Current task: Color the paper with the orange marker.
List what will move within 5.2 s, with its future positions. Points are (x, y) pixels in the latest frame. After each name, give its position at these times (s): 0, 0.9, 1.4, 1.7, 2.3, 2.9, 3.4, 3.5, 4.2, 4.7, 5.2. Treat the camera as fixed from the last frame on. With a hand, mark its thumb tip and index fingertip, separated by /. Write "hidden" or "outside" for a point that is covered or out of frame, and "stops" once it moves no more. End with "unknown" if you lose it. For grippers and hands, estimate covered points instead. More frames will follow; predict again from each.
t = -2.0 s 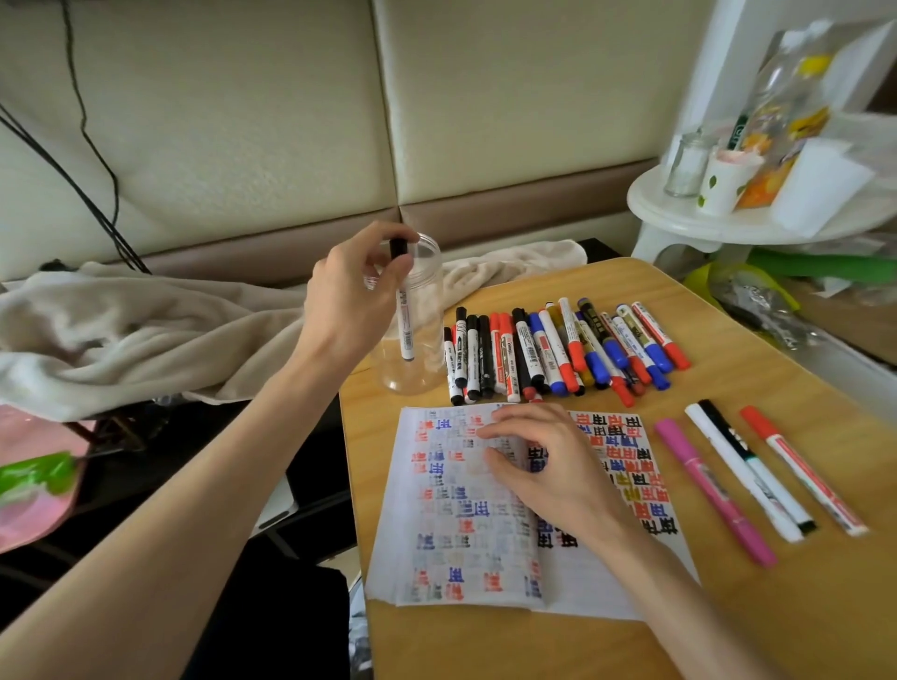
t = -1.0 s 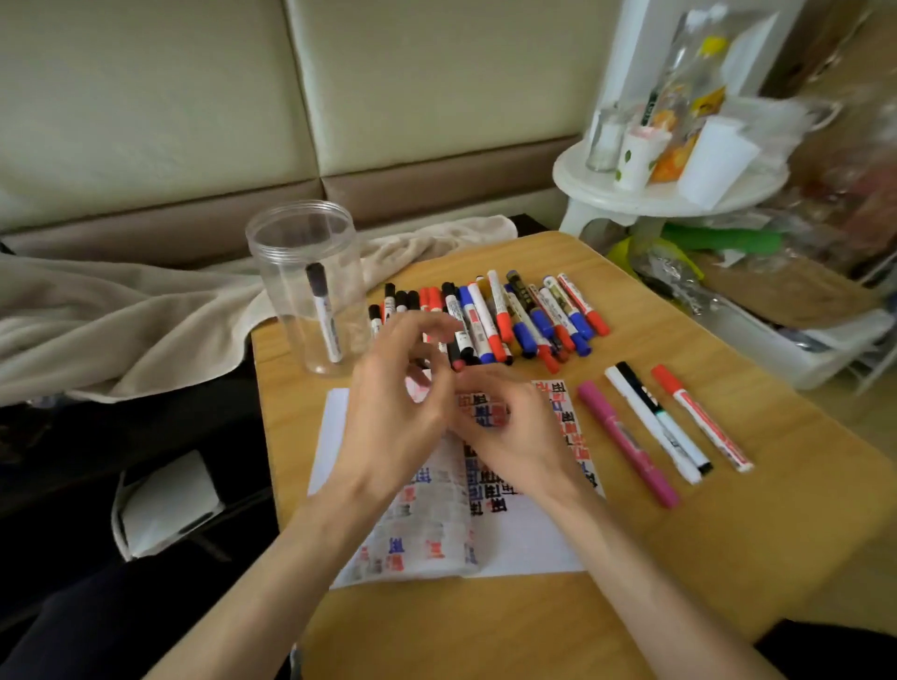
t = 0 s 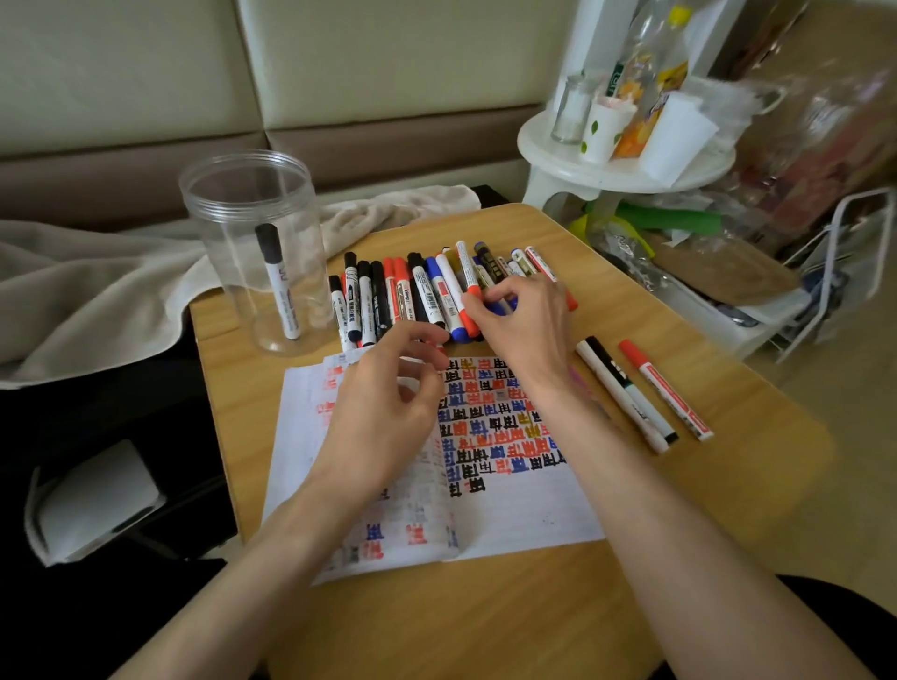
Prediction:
orange whiteboard marker with printed label: (468, 272) (466, 316) (570, 389) (571, 397) (655, 366) (564, 440) stops
orange marker cap: (475, 294) (487, 381) (510, 420) (509, 428) (461, 413) (450, 442) stops
left hand: (432, 367)/(450, 340) (476, 364)/(477, 367) (491, 417)/(490, 439) (487, 424)/(483, 453) (445, 413)/(454, 440) (452, 446)/(455, 439) (451, 456)/(456, 445) stops
right hand: (463, 291)/(481, 301) (497, 390)/(495, 381) (525, 385)/(517, 411) (524, 401)/(515, 408) (619, 370)/(593, 369) (514, 450)/(514, 452) (514, 452)/(516, 456) (510, 455)/(514, 456) (512, 455)/(516, 459) (511, 458)/(517, 462) (514, 452)/(518, 455)

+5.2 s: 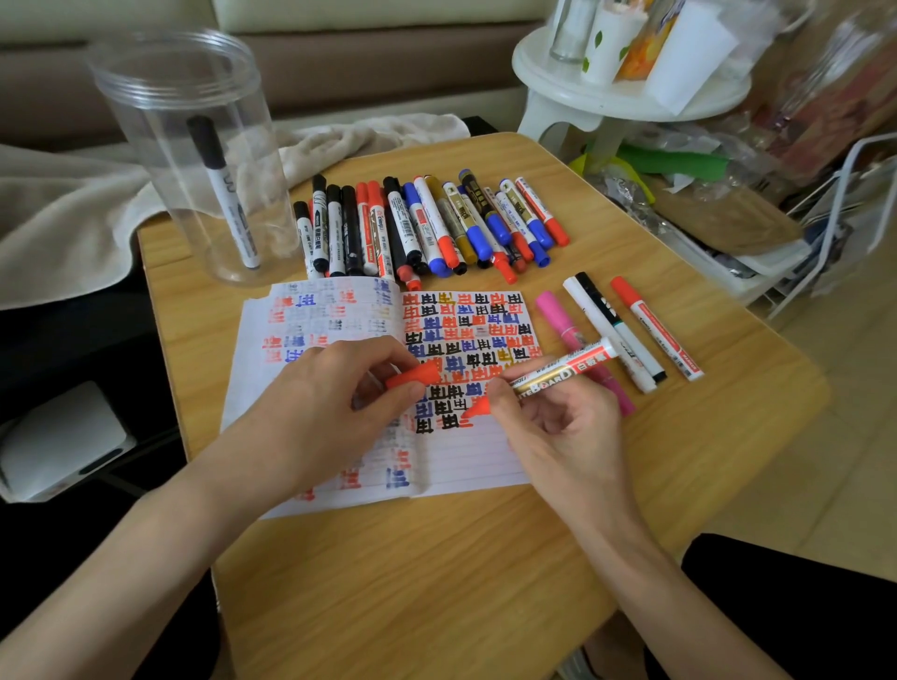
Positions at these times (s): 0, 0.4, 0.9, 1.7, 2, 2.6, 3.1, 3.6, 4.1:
orange whiteboard marker with printed label: (545, 377) (541, 379) (545, 378) (556, 373) (551, 369) (514, 366) (491, 351) (479, 319) outside
orange marker cap: (416, 374) (414, 375) (416, 374) (417, 375) (421, 383) (435, 374) (420, 342) (423, 298) outside
left hand: (422, 386)/(425, 377) (423, 387)/(425, 377) (425, 386)/(424, 378) (425, 390)/(425, 379) (428, 402)/(435, 383) (446, 391)/(454, 373) (428, 347)/(441, 329) (447, 310)/(449, 292) outside
right hand: (491, 387)/(494, 389) (487, 393)/(490, 399) (490, 390)/(493, 394) (505, 384)/(507, 387) (500, 379)/(509, 376) (478, 385)/(479, 369) (521, 364)/(514, 336) (510, 338)/(503, 309) (399, 324)/(389, 288)

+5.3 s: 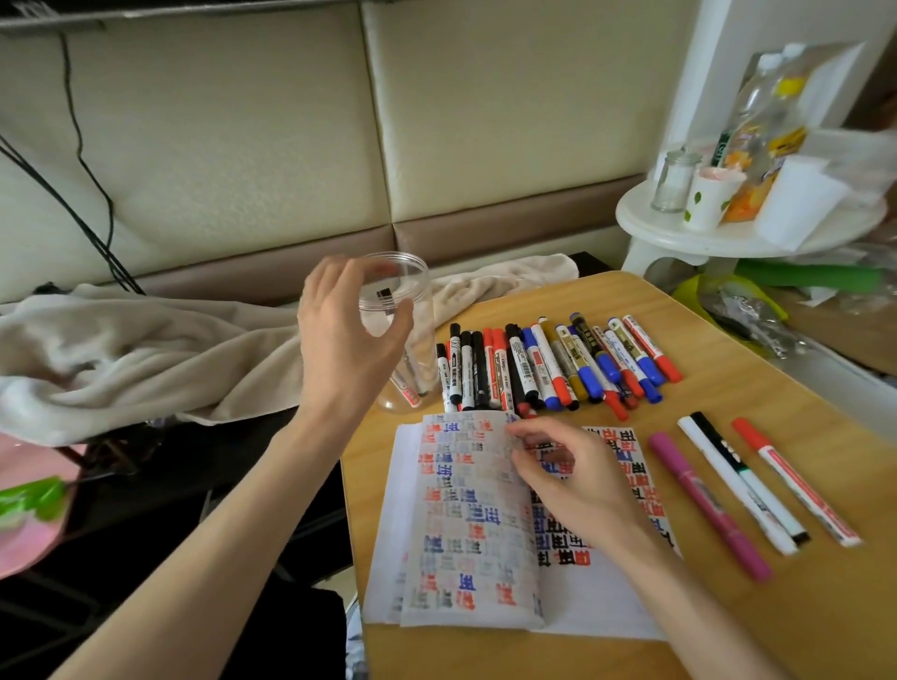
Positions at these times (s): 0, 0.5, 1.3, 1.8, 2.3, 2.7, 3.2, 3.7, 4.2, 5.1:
white marker with orange ends: (551, 363) (551, 363) (553, 363) (549, 395) (685, 496) (695, 504) (691, 515) (670, 496) (679, 500) (661, 495)
orange marker cap: (563, 391) (563, 391) (568, 388) (560, 481) (609, 506) (609, 519) (609, 537) (595, 506) (603, 510) (583, 511)
left hand: (406, 303)/(393, 277) (537, 423)/(543, 394) (503, 431)/(513, 412) (571, 450)/(581, 465) (620, 514)/(609, 531) (623, 526)/(616, 562) (615, 540)/(604, 581) (618, 516)/(617, 512) (611, 514)/(616, 538) (612, 521)/(601, 524)
right hand: (512, 458)/(506, 429) (533, 443)/(531, 417) (569, 400)/(579, 398) (572, 495)/(581, 481) (642, 478)/(632, 513) (643, 498)/(636, 516) (640, 510)/(630, 522) (637, 488)/(624, 512) (637, 492)/(626, 509) (625, 493)/(611, 506)

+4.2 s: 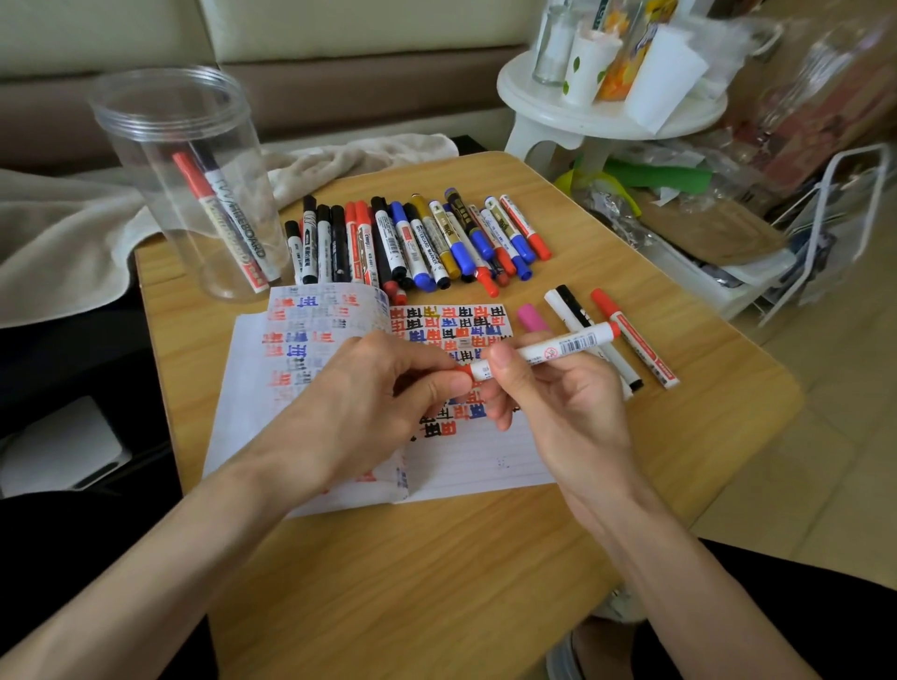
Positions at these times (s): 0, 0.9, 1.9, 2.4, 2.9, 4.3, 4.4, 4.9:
white marker with orange ends: (538, 353) (521, 353) (517, 335) (642, 301) (530, 371) (529, 386) stops
orange marker cap: (464, 372) (444, 376) (447, 364) (375, 336) (400, 400) stops
left hand: (471, 373)/(476, 398) (472, 381)/(464, 389) (466, 370)/(462, 384) (383, 341)/(380, 378) (416, 402)/(414, 385) (418, 404)/(419, 391) stops
right hand: (498, 350)/(487, 370) (487, 352)/(474, 369) (485, 347)/(475, 348) (606, 291)/(586, 300) (487, 382)/(489, 385) (485, 399)/(486, 399) (481, 401)/(481, 402) (478, 407)/(479, 406)

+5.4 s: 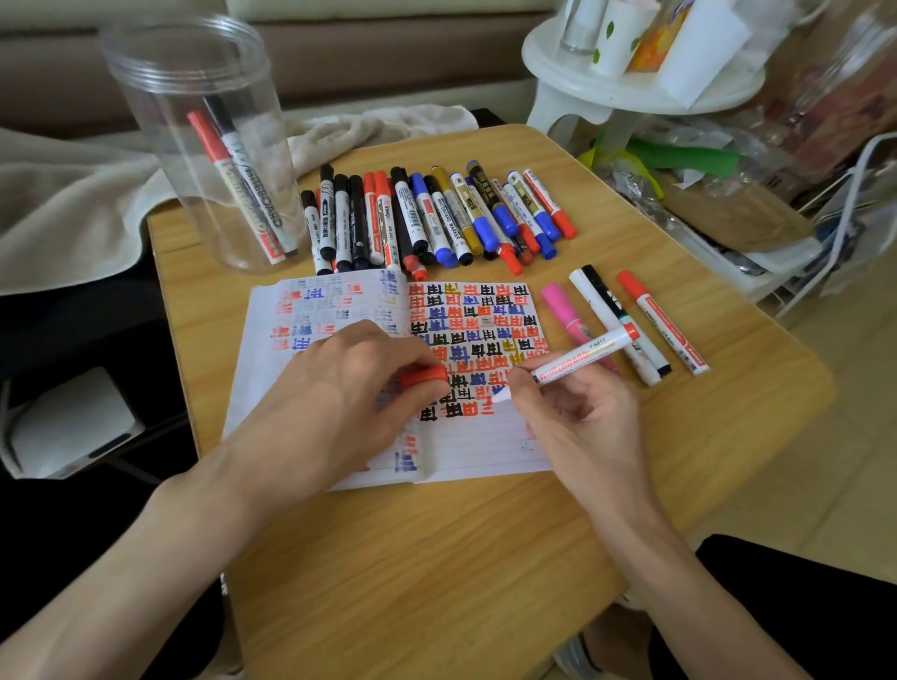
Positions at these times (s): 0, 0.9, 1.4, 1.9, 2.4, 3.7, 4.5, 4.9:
white marker with orange ends: (568, 363) (567, 363) (571, 362) (570, 361) (571, 353) (510, 349) (342, 150) outside
orange marker cap: (425, 376) (425, 376) (426, 376) (427, 375) (451, 370) (440, 346) (261, 109) outside
left hand: (449, 381)/(444, 371) (448, 383)/(444, 371) (448, 383)/(442, 372) (434, 388)/(447, 362) (464, 388)/(464, 357) (447, 346)/(453, 341) (285, 120)/(296, 119) outside
right hand: (513, 379)/(514, 375) (512, 379)/(512, 378) (516, 377)/(514, 378) (517, 378)/(516, 378) (527, 366)/(530, 351) (521, 353)/(517, 334) (477, 298)/(494, 245) (432, 302)/(425, 276)

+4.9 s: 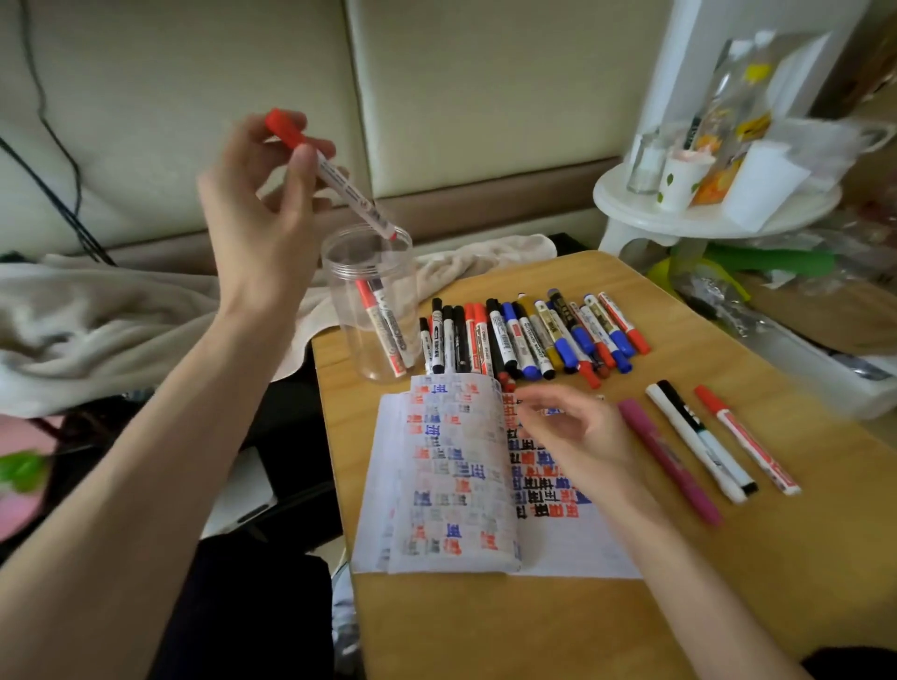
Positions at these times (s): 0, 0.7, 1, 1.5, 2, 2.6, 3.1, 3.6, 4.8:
white marker with orange ends: (332, 175) (371, 333) stops
orange marker cap: (286, 130) (328, 225) (342, 256) (361, 298) stops
white marker with red-orange end: (580, 362) (580, 362) (580, 362) (580, 362) (578, 356) (581, 318) (600, 402) (601, 395) (618, 417)
left hand: (306, 152)/(303, 133) (368, 247)/(348, 236) (406, 285)/(399, 272) (536, 384)/(532, 367) (528, 384)/(517, 359) (525, 390)/(519, 358) (544, 409)/(554, 397) (568, 434)/(571, 421) (570, 456)/(559, 423)
right hand: (521, 416)/(515, 395) (514, 418)/(504, 403) (517, 418)/(505, 401) (556, 402)/(556, 381) (581, 369)/(604, 367) (617, 355)/(625, 352) (665, 366)/(656, 358) (586, 395)/(657, 339) (584, 425)/(575, 426)

